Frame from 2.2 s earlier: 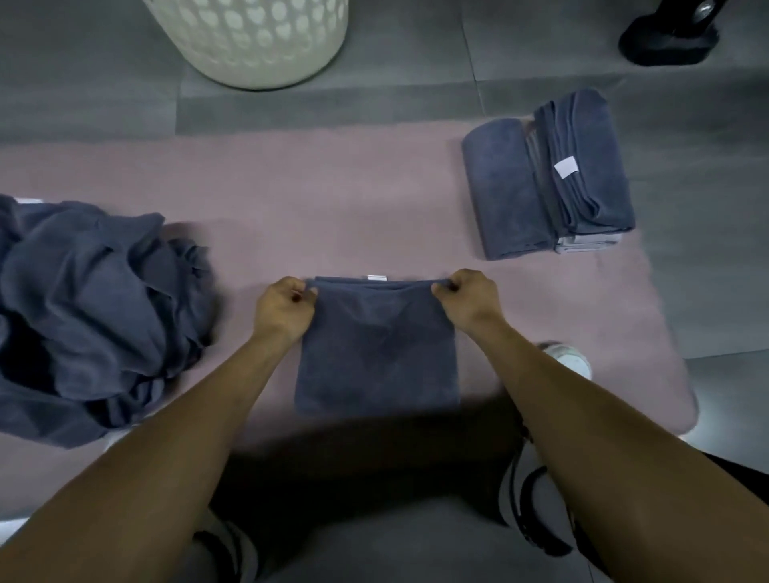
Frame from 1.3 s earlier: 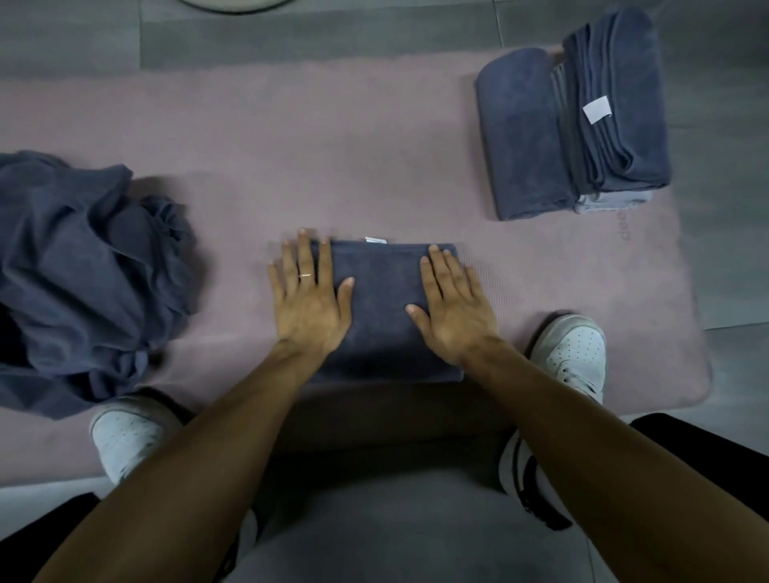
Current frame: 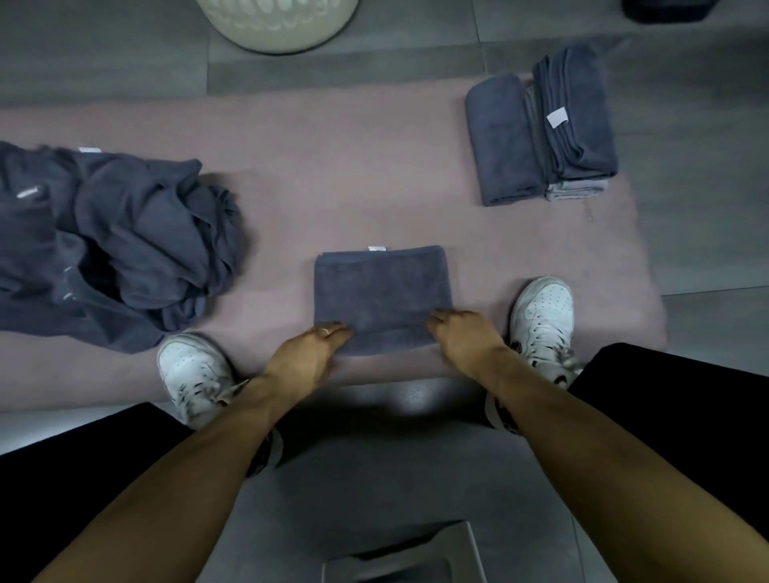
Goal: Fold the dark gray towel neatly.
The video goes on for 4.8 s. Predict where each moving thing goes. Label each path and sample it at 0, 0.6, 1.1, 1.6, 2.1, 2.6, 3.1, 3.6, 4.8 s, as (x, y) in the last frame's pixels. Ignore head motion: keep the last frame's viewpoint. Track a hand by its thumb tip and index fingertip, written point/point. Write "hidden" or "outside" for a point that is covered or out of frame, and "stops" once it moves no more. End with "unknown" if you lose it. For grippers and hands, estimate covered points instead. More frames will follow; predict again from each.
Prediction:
dark gray towel: (382, 301) (386, 317) (397, 319) (392, 321) (397, 322) (407, 314) (465, 237) (504, 157) (516, 134)
left hand: (333, 354)/(353, 320) (317, 315)/(319, 299) (385, 330)/(381, 293) (370, 325)/(375, 295) (371, 324)/(377, 292) (377, 328)/(383, 292) (439, 234)/(375, 194) (512, 130)/(483, 124) (536, 148)/(535, 98)
right hand: (440, 338)/(427, 315) (452, 295)/(456, 289) (421, 323)/(416, 288) (418, 306)/(422, 282) (423, 315)/(425, 291) (440, 330)/(435, 289) (488, 241)/(493, 227) (578, 164)/(578, 164) (546, 166)/(565, 138)

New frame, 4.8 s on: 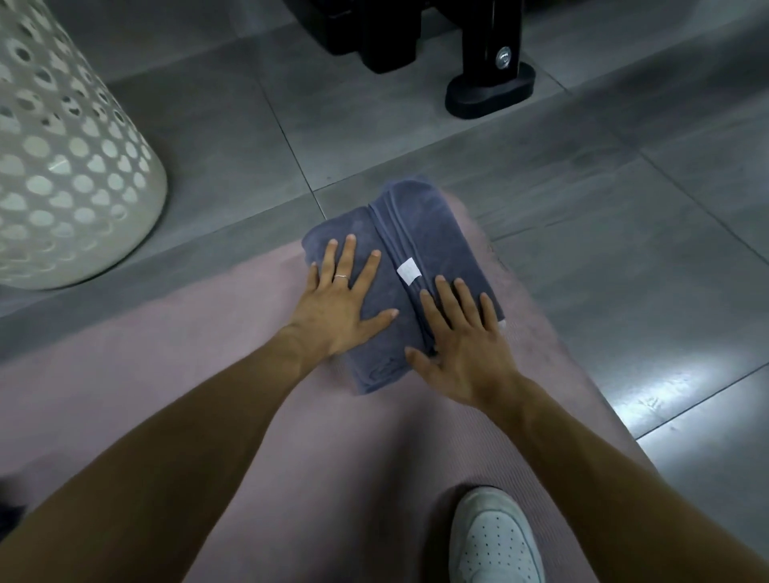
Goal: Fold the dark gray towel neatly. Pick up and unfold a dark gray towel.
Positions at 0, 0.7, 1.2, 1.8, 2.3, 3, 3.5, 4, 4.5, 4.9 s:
dark gray towel: (364, 301) (364, 301) (345, 327) stops
left hand: (394, 311)/(372, 250) (395, 341)/(362, 248) outside outside outside unknown
right hand: (408, 344)/(425, 287) (437, 330)/(434, 324) (60, 581)/(30, 554) outside outside unknown

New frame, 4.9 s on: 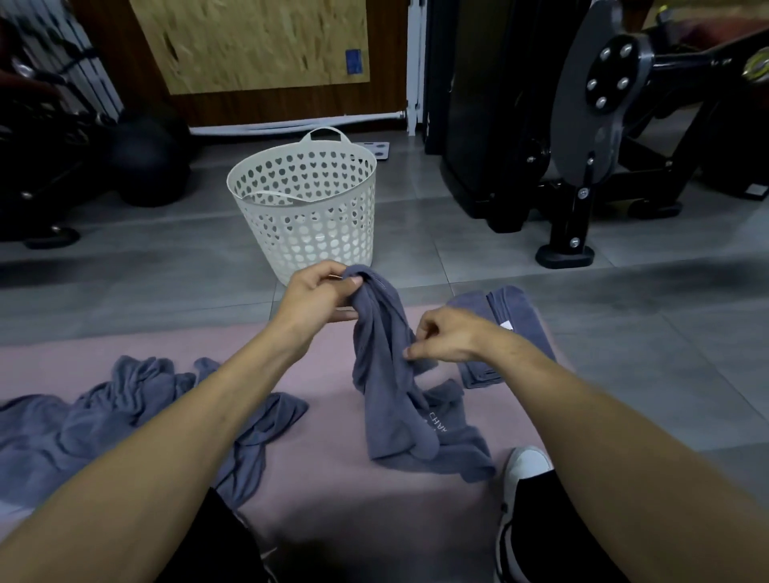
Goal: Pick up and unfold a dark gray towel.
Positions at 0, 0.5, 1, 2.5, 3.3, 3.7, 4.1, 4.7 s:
dark gray towel with white logo: (402, 391) (392, 379) (385, 395) (357, 401) (371, 381) (379, 281) (433, 117) (323, 188)
left hand: (358, 281)/(361, 283) (303, 298)/(301, 303) (349, 284)/(350, 289) (294, 266)/(293, 266) (277, 291)/(290, 292) outside unknown
right hand: (405, 355)/(422, 345) (409, 309)/(416, 315) (380, 313)/(386, 319) (329, 357)/(362, 335) (424, 253)/(411, 259) outside unknown

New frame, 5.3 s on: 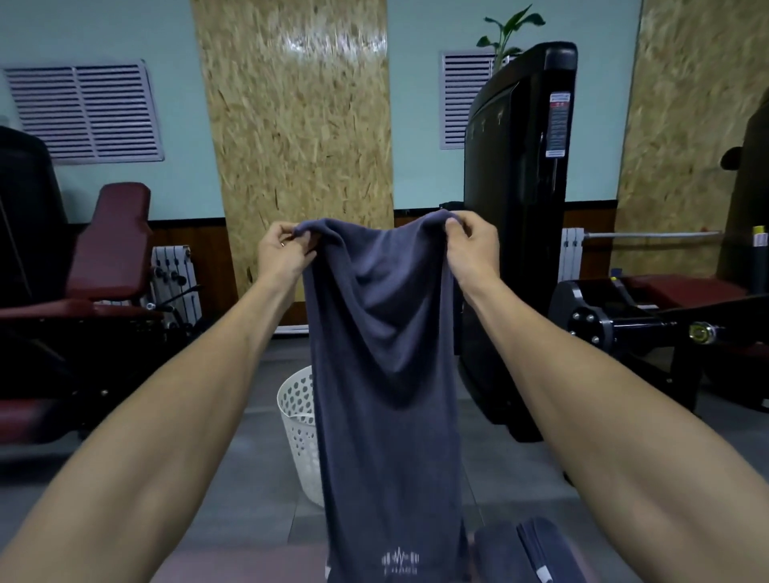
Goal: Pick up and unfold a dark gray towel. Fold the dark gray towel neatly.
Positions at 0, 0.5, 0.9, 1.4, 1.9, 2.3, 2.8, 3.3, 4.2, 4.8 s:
dark gray towel with white logo: (387, 403) (393, 477) outside outside outside outside outside outside outside outside
left hand: (305, 234)/(306, 233) (296, 372)/(304, 365) (328, 422)/(335, 426) outside outside outside outside outside outside outside
right hand: (452, 222)/(438, 221) (497, 361)/(480, 358) (479, 396)/(463, 391) outside outside outside outside outside outside outside

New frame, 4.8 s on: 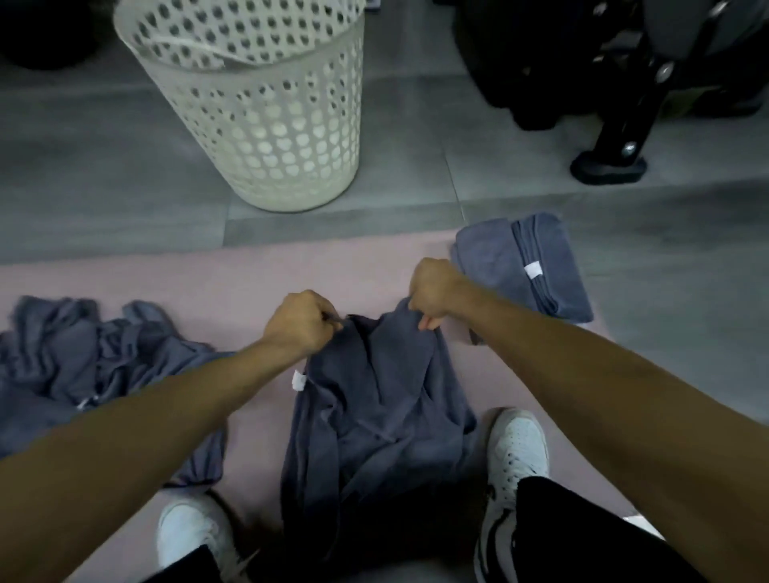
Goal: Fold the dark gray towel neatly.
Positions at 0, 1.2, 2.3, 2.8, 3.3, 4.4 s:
dark gray towel with white logo: (379, 421) (380, 450) (363, 441) (368, 460) (368, 460) (360, 445)
left hand: (335, 323)/(337, 324) (204, 328)/(212, 348) (207, 560)/(213, 570) (271, 569)/(282, 558) (378, 397)/(381, 380) (389, 384)/(387, 332)
right hand: (415, 305)/(416, 306) (520, 291)/(526, 316) (517, 531)/(514, 525) (484, 544)/(481, 537) (470, 377)/(464, 380) (444, 324)/(447, 323)

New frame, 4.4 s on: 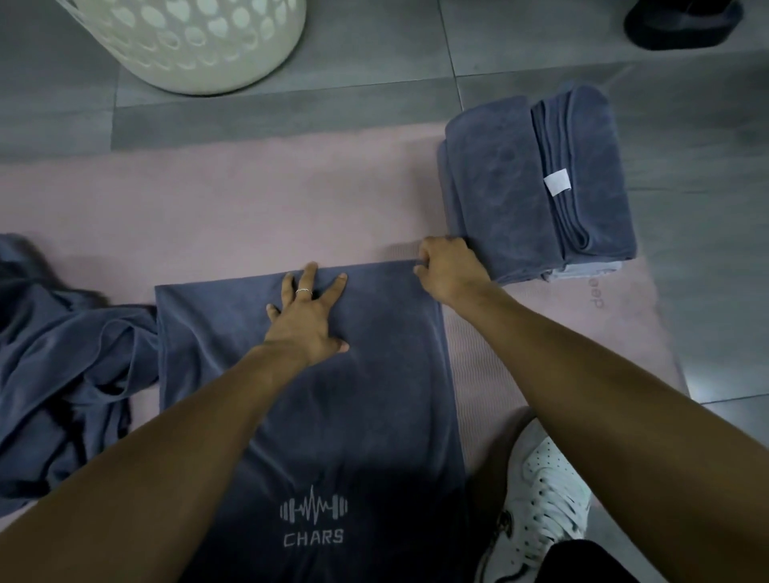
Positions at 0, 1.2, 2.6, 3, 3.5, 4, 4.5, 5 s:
dark gray towel with white logo: (312, 415) (322, 417) (307, 445) (314, 431) (308, 437) outside outside hidden
left hand: (346, 344)/(343, 273) (176, 292)/(194, 279) outside outside outside outside unknown
right hand: (423, 262)/(428, 259) (305, 306)/(304, 308) outside outside outside outside unknown

